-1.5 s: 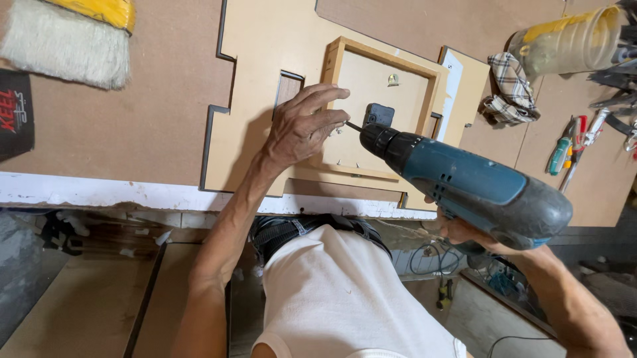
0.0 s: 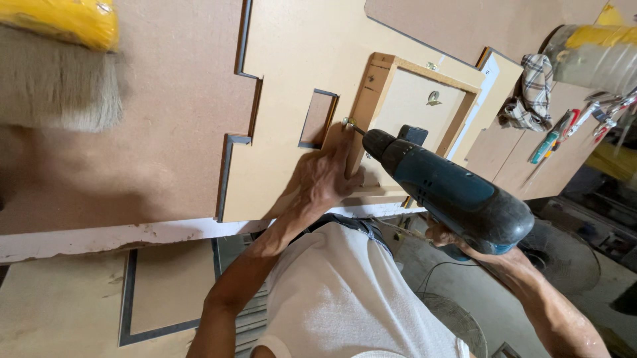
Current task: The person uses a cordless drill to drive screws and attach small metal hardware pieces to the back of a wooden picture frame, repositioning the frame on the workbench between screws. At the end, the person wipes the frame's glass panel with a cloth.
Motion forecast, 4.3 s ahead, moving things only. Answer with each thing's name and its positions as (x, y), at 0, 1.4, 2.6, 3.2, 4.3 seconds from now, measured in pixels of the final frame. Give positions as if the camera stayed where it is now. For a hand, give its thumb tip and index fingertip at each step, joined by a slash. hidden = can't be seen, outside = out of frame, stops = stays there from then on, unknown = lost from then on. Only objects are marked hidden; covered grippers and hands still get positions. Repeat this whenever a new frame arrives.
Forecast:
blue and black power drill: (453, 194) (447, 182) (437, 183) (507, 269) (462, 239)
left hand: (360, 170)/(345, 124) (362, 172)/(348, 123) (362, 167)/(350, 121) (369, 173)/(366, 176) (482, 199)/(481, 195)
right hand: (461, 208)/(435, 216) (458, 215)/(433, 205) (444, 234)/(436, 203) (469, 284)/(478, 258) (465, 238)/(443, 243)

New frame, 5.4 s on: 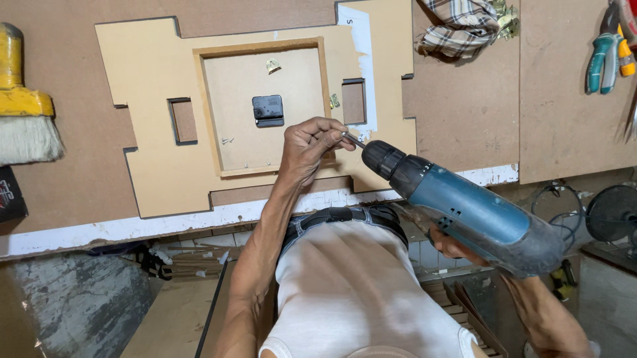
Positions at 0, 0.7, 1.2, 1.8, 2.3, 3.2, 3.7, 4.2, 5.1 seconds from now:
blue and black power drill: (468, 211) (494, 181) (481, 136) (471, 136) (463, 131) (465, 132) (462, 130) (443, 127) (431, 133)
small metal screw: (343, 133) (351, 111) (357, 85) (361, 91) (355, 92) (356, 89) (354, 92) (345, 99) (345, 107)
left hand: (339, 133)/(344, 129) (349, 113)/(354, 105) (344, 99)/(337, 73) (359, 121)/(335, 102) (363, 129)/(338, 102) (360, 128)/(336, 105) (360, 131)/(337, 107) (360, 126)/(331, 103) (366, 133)/(330, 102)
right hand: (487, 216)/(437, 219) (502, 170)/(449, 190) (469, 170)/(452, 164) (457, 172)/(443, 163) (450, 167)/(443, 162) (450, 166)/(441, 158) (451, 164)/(443, 161) (435, 162)/(432, 158) (429, 172)/(426, 167)

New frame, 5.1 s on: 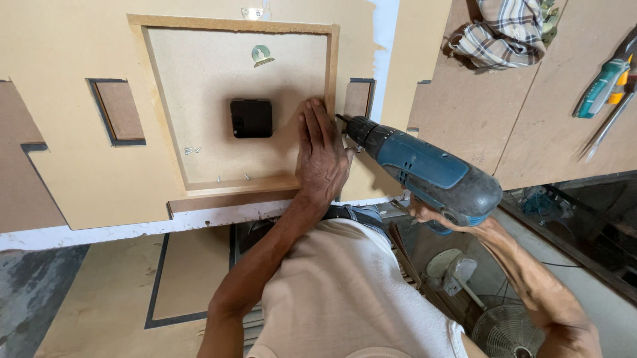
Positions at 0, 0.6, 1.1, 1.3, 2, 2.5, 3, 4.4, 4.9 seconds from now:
blue and black power drill: (428, 171) (426, 170) (415, 172) (414, 167) (411, 164) (411, 165) (476, 221) (433, 262) (438, 259)
left hand: (356, 148)/(321, 109) (343, 145)/(322, 114) (350, 144)/(323, 117) (353, 145)/(324, 121) (356, 147)/(325, 125) (340, 141)/(324, 118) (349, 164)/(332, 134) (193, 160)/(197, 166) (196, 165)/(192, 165)
right hand: (418, 216)/(415, 207) (414, 215)/(412, 203) (407, 216)/(415, 210) (408, 217)/(418, 213) (413, 213)/(415, 204) (412, 210)/(408, 194) (433, 251)/(435, 217) (441, 289)/(408, 255) (440, 288)/(409, 255)

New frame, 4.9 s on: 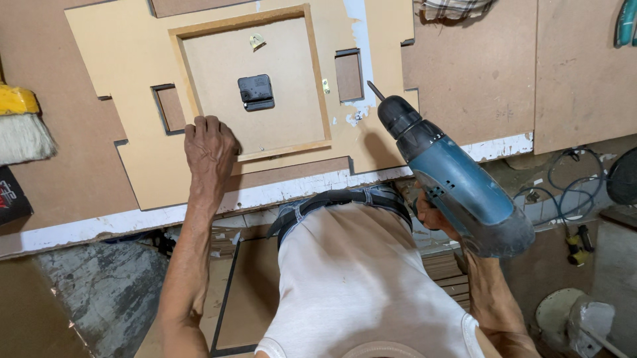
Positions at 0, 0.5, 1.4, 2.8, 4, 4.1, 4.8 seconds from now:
blue and black power drill: (456, 183) (425, 194) (424, 189) (479, 89) (427, 70) stops
small metal screw: hidden (280, 113) (308, 113) (363, 73) (335, 73) stops
left hand: (222, 139)/(218, 137) (273, 113)/(275, 107) (301, 113)/(309, 111) (365, 85)/(364, 67) (340, 84)/(309, 40) stops
right hand: (464, 212)/(426, 191) (432, 224)/(407, 199) (418, 225)/(398, 200) (484, 132)/(452, 122) (442, 101)/(415, 101) stops

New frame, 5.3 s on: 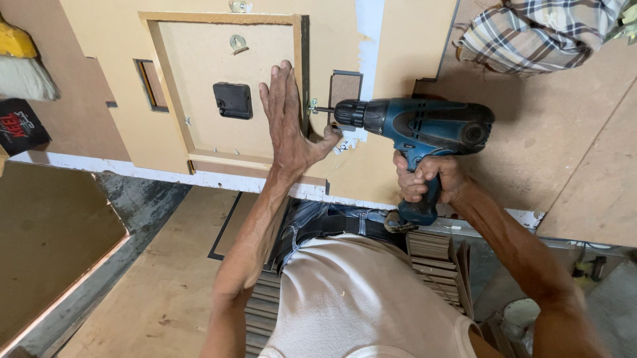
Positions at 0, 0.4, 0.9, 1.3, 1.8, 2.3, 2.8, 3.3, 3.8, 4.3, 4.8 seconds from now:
blue and black power drill: (423, 129) (425, 128) (422, 128) (422, 130) (461, 205) (309, 285) (265, 292) (291, 275) (293, 303) (332, 305) (405, 314)
wooden frame with cut-out backing board: (233, 97) (233, 97) (233, 97) (233, 97) (233, 97) (233, 97) (233, 97) (233, 97) (204, 101) (189, 111) (219, 118)
left hand: (332, 127)/(289, 70) (333, 125)/(290, 70) (336, 123)/(289, 69) (335, 122)/(291, 70) (323, 114)/(280, 67) (174, 126)/(176, 121) (186, 113)/(181, 115) (180, 117)/(187, 114) (183, 165)/(145, 108) (220, 177)/(169, 151) (297, 206)/(271, 168)
right hand: (424, 175)/(404, 166) (424, 177)/(407, 167) (422, 176)/(406, 167) (420, 178)/(400, 163) (411, 239)/(404, 203) (286, 285)/(288, 252) (256, 290)/(256, 256) (268, 276)/(270, 244) (265, 294)/(272, 263) (298, 297)/(307, 269) (359, 305)/(372, 282)

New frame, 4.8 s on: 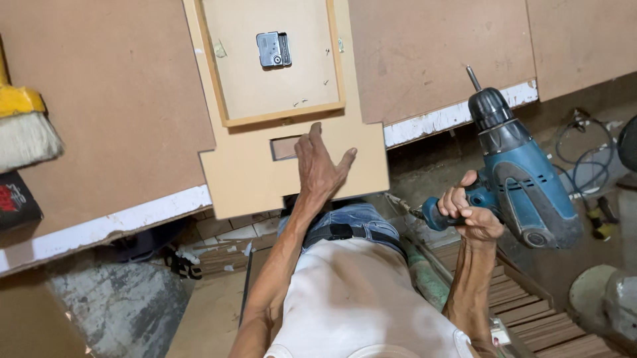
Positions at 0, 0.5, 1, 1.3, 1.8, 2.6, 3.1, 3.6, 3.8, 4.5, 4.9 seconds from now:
blue and black power drill: (520, 179) (522, 209) (520, 229) (509, 233) (449, 220) (404, 219) (408, 240) (415, 240) (392, 247) (331, 209) (323, 194)
wooden frame with cut-out backing board: (273, 50) (284, 37) stops
small metal screw: hidden hidden hidden hidden (308, 89) (323, 122) (339, 131) (345, 143) (334, 147) (310, 124) (299, 111)
left hand: (353, 152)/(316, 122) (341, 72)/(332, 27) (351, 58)/(351, 53) (323, 64)/(317, 64) (302, 90)/(296, 85) (317, 118)/(322, 116) (337, 129)/(340, 126) (340, 147)/(347, 139) (330, 149)/(338, 141) (295, 146)/(318, 83) (302, 142)/(317, 84)
right hand: (468, 213)/(465, 181) (461, 228)/(469, 196) (455, 243)/(463, 213) (449, 246)/(456, 217) (399, 248)/(404, 214) (367, 252)/(367, 219) (369, 273)/(376, 233) (378, 270)/(380, 239) (357, 270)/(357, 239) (299, 232)/(300, 207) (292, 214)/(291, 193)

